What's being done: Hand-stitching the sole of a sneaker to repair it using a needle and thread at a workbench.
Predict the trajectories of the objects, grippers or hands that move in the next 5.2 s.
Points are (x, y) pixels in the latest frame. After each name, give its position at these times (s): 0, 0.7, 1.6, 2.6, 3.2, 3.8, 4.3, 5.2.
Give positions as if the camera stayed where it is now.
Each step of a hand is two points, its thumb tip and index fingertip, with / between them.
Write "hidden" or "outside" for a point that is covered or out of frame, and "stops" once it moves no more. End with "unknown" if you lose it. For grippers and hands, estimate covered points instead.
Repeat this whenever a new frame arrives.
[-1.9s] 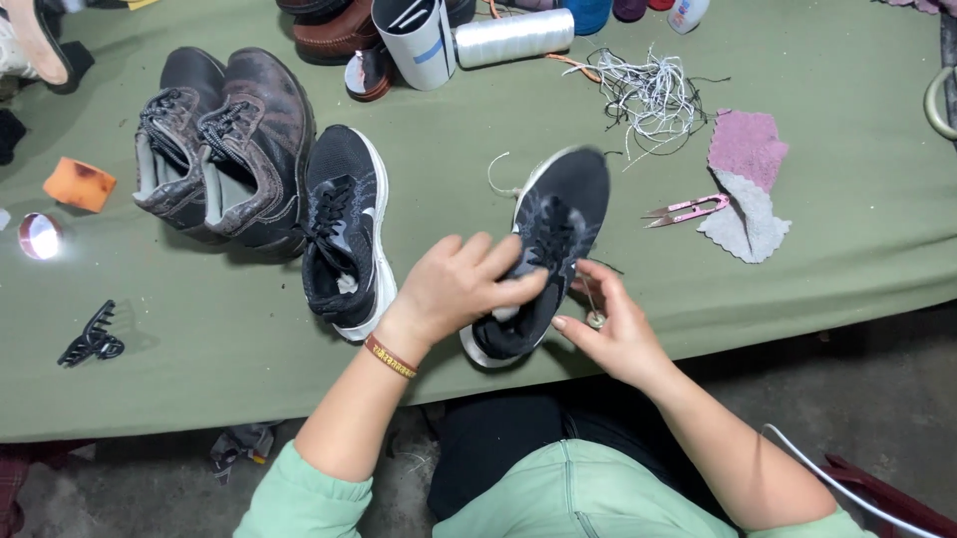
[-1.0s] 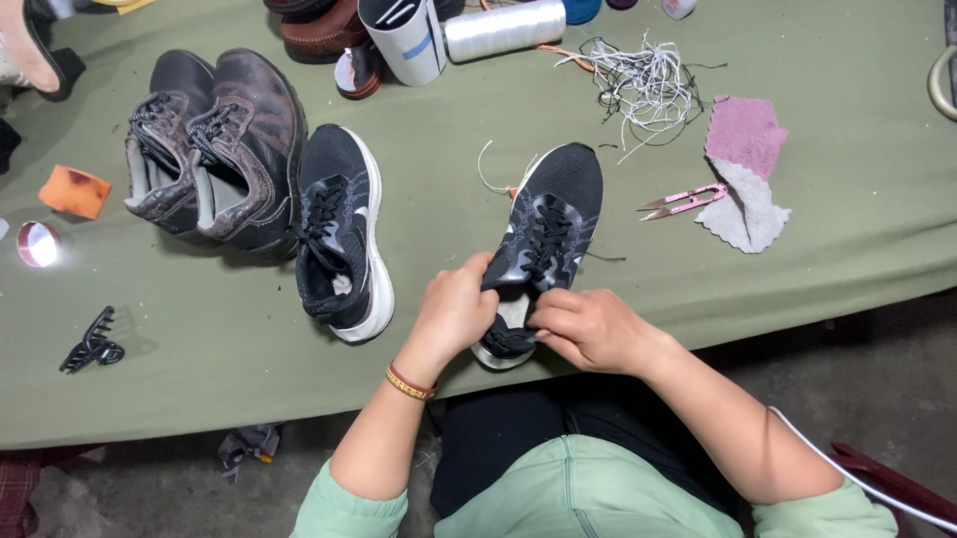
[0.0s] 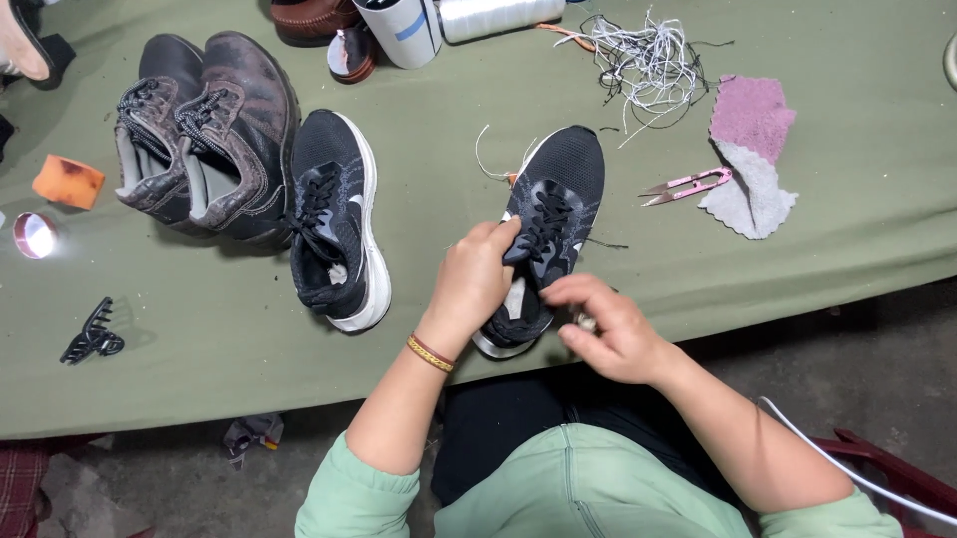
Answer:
black sneaker with white sole: (546, 235) (543, 237) (580, 266) (625, 284) (641, 296) (650, 304) (565, 262) (561, 217)
wooden-handled stitching awl: (585, 320) (545, 304) hidden hidden hidden hidden (651, 309) hidden
left hand: (499, 261)/(517, 224) (495, 270)/(515, 228) (541, 325)/(508, 265) (551, 378)/(549, 322) (555, 395)/(553, 341) (557, 405)/(557, 351) (541, 321)/(525, 286) (520, 275)/(535, 252)
right hand: (562, 329)/(550, 299) (560, 328)/(558, 309) (598, 344)/(600, 322) (622, 378)/(629, 369) (637, 388)/(634, 385) (643, 396)/(640, 392) (656, 322)/(641, 292) (625, 233)/(615, 195)

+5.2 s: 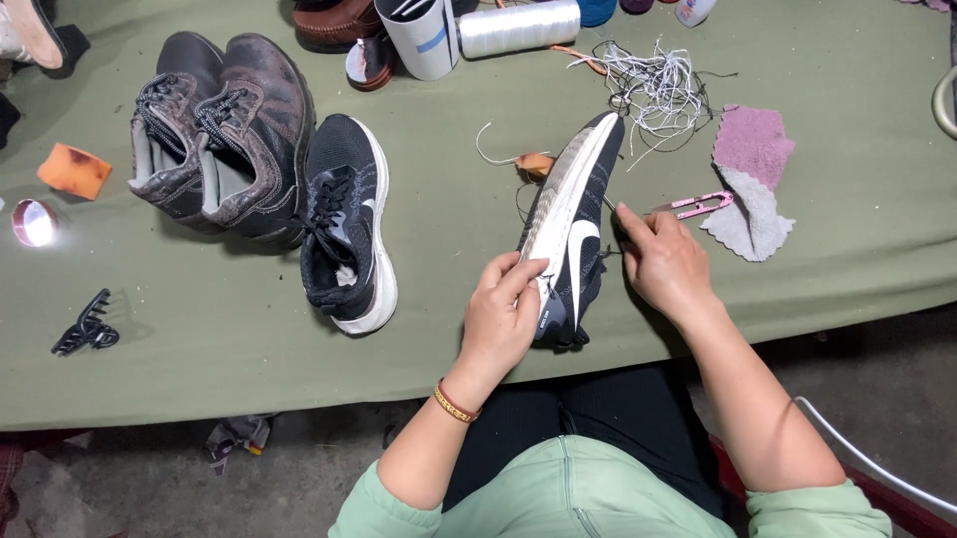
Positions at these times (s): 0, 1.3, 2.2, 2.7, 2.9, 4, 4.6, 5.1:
black sneaker with white sole: (571, 232) (573, 224) (586, 217) (590, 221) (593, 216) (586, 219) stops
black stitching thread: (547, 284) (554, 250) (558, 265) (586, 268) (561, 283) (554, 269) (550, 279) (549, 279)
left hand: (529, 286)/(544, 264) (534, 282)/(527, 280) (566, 287)/(567, 277) (564, 282)/(557, 294) (582, 289)/(568, 279) (545, 271)/(548, 273) (536, 264)/(537, 268) (539, 263)/(537, 264)
right hand: (630, 250)/(621, 213) (566, 254)/(562, 256) (581, 248)/(579, 245) (601, 227)/(601, 225) (580, 266)/(576, 259) (560, 261)/(556, 258) (558, 283)/(560, 273) (554, 271)/(556, 272)

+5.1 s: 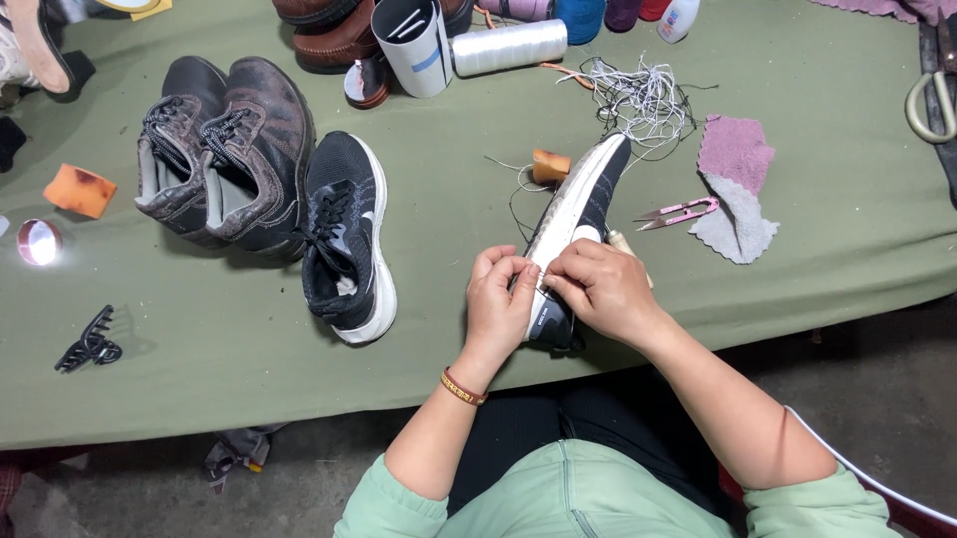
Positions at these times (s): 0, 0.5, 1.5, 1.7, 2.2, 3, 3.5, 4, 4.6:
black stitching thread: (541, 281) (549, 277) (552, 268) (554, 269) (572, 275) (585, 269) (618, 256) (630, 269) (554, 351)
left hand: (533, 269)/(531, 271) (539, 269)/(543, 276) (539, 267)/(543, 273) (530, 263)/(529, 266) (526, 265)/(523, 266) (546, 300)/(549, 277) (548, 299)/(550, 274) (546, 285)/(545, 276) (563, 284)/(562, 279)
right hand: (548, 276)/(549, 277) (555, 267)/(559, 275) (559, 269)/(558, 274) (576, 264)/(575, 261) (611, 265)/(613, 265) (614, 263)/(615, 263) (700, 216)/(708, 212) (711, 253)/(724, 250) (564, 387)/(565, 395)

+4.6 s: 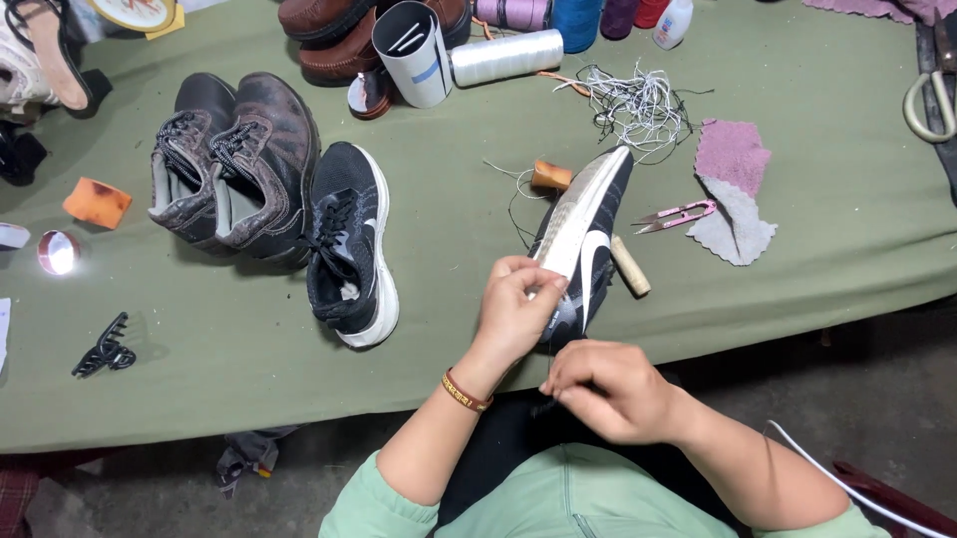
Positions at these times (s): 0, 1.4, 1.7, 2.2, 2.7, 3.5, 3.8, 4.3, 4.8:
black stitching thread: (550, 353) (546, 272) (544, 270) (545, 267) (558, 280) (550, 280) (546, 274) (567, 285) (573, 277)
left hand: (560, 287)/(559, 282) (531, 264)/(536, 268) (521, 260)/(529, 264) (526, 244)/(532, 247) (543, 270)/(537, 273) (535, 262)/(532, 269) (533, 262)/(529, 271) (553, 279)/(534, 266) (552, 280)/(530, 250)
right hand: (558, 387)/(559, 394) (559, 277)/(557, 278) (581, 279)/(578, 280) (571, 276)/(578, 285) (576, 275)/(582, 285) (572, 283)/(563, 293) (566, 285)/(555, 278) (583, 287)/(571, 291) (600, 273)/(587, 277)

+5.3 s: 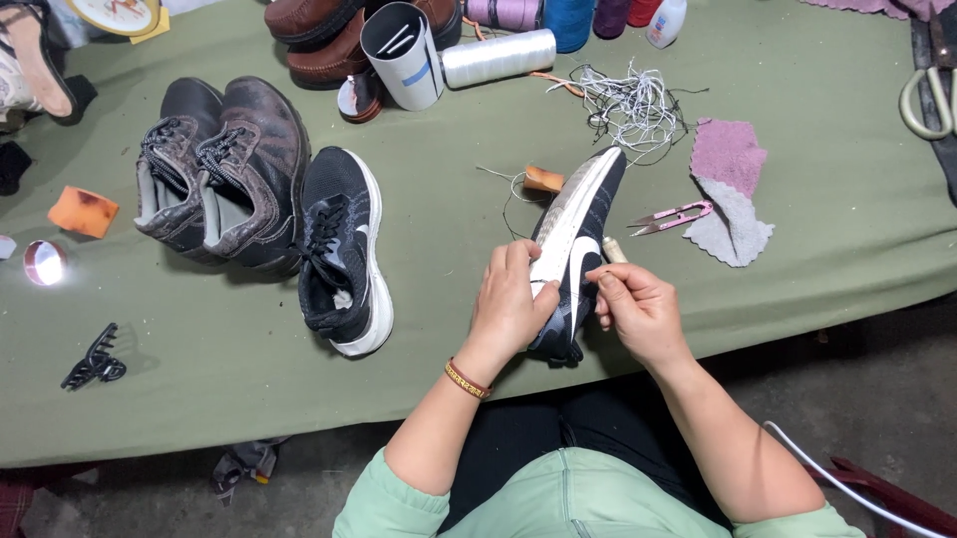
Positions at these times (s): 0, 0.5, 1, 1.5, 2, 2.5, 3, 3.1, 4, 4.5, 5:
black stitching thread: (571, 281) (589, 284) (618, 315) (576, 340) (552, 295) (556, 278) (543, 285) (544, 284) (549, 282) (543, 286) (537, 295)
left hand: (549, 286)/(535, 255) (545, 289)/(554, 286) (544, 290)/(551, 287) (568, 305)/(589, 308) (546, 307)/(554, 316) (546, 292)/(552, 293) (527, 267)/(540, 278) (528, 268)/(542, 279) (543, 269)/(553, 285) (539, 264)/(546, 275) (526, 258)/(533, 270)
right hand: (605, 273)/(592, 274) (642, 246)/(623, 246) (699, 315)/(677, 310) (620, 401)/(593, 400) (591, 300)/(568, 290) (561, 271)/(560, 267) (548, 311)/(543, 298) (551, 309)/(543, 301) (553, 297)/(553, 277) (553, 289)/(548, 287) (567, 296)/(563, 307)

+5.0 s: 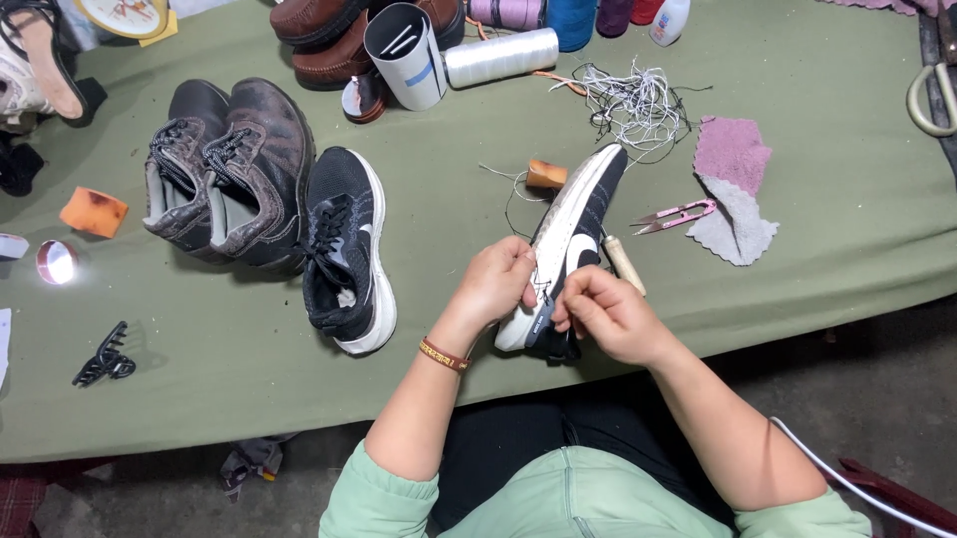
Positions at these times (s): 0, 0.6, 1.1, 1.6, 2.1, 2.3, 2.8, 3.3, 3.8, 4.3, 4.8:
black stitching thread: (540, 294) (540, 290) (549, 285) (545, 283) (562, 285) (561, 280) (550, 283) (548, 283) (545, 286) (555, 289) (561, 288)
left hand: (529, 257)/(536, 269) (533, 257)/(543, 270) (538, 263)/(544, 276) (522, 257)/(532, 265) (555, 279)/(554, 285) (553, 271)/(562, 273) (543, 276)/(556, 270) (552, 274)/(538, 271) (546, 280)/(536, 280) (549, 289)/(533, 281) (553, 291)/(537, 288)
right hand: (569, 295)/(565, 306) (547, 294)/(557, 265) (563, 276)/(562, 273) (567, 287)/(566, 292) (573, 283)/(570, 290) (572, 287)/(568, 296) (571, 299)/(552, 287) (570, 306)/(549, 293) (572, 310)/(549, 295) (574, 305)/(560, 295) (591, 313)/(579, 307)

